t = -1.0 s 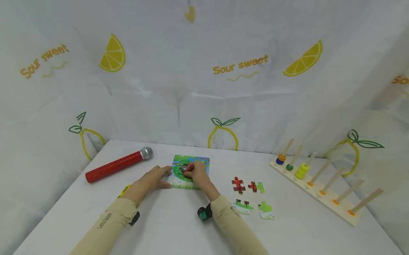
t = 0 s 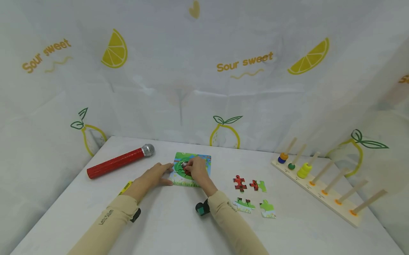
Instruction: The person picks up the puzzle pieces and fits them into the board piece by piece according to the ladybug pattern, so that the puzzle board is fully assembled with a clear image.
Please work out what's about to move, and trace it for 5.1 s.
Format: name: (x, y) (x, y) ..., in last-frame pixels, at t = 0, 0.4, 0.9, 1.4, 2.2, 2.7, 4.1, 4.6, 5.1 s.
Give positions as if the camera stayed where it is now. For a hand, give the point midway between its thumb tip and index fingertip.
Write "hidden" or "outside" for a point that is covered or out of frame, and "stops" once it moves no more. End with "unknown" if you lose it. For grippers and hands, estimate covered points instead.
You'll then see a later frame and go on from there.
right hand: (189, 168) (190, 167) (187, 166) (185, 166) (185, 167) (185, 166) (191, 165) (192, 166) (202, 163)

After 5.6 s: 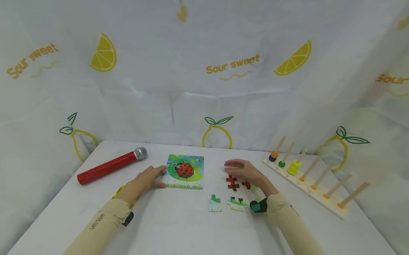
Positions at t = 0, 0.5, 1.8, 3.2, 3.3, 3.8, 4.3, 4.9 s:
red ladybug body puzzle piece: (233, 183) (233, 183) (233, 181) (211, 170) (209, 170) (197, 168) (187, 168) (184, 168)
right hand: (231, 168) (244, 176) (241, 182) (220, 171) (218, 170) (207, 168) (196, 168) (192, 169)

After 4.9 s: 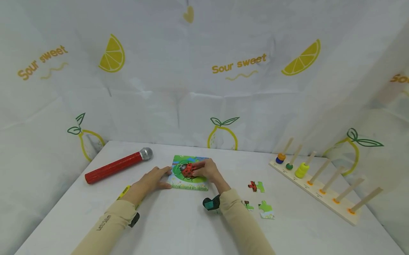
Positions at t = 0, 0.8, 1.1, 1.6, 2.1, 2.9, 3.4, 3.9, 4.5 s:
right hand: (197, 170) (195, 173) (198, 173) (198, 172) (213, 164) (258, 170) (268, 184) (268, 186) (268, 189)

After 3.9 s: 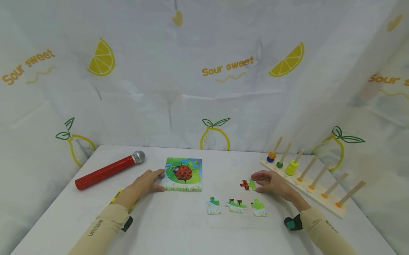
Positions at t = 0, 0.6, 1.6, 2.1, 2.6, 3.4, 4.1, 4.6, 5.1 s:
red and green puzzle piece: (248, 185) (250, 187) (247, 180) (232, 176) (218, 174) (201, 172) (195, 172) stops
right hand: (260, 184) (260, 187) (256, 181) (241, 177) (228, 175) (212, 172) (203, 172) stops

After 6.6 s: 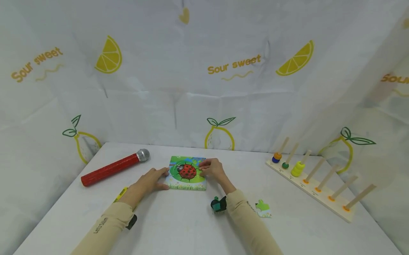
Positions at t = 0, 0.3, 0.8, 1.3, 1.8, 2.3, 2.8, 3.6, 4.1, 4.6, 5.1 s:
pale blue and green corner puzzle piece: (217, 207) (217, 207) (217, 207) (217, 207) (217, 206) (214, 208) (214, 204) (194, 184) (181, 181) (175, 180) (173, 180)
right hand: (204, 171) (205, 169) (221, 171) (227, 188) (223, 206) (220, 210) (222, 205) (203, 184) (190, 180) (183, 179) (181, 180)

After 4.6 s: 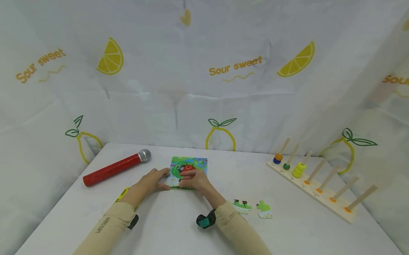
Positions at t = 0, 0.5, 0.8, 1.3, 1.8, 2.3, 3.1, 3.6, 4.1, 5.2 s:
right hand: (184, 180) (182, 180) (182, 181) (182, 182) (183, 179) (182, 180) (184, 180) (185, 180) (207, 178) (251, 209)

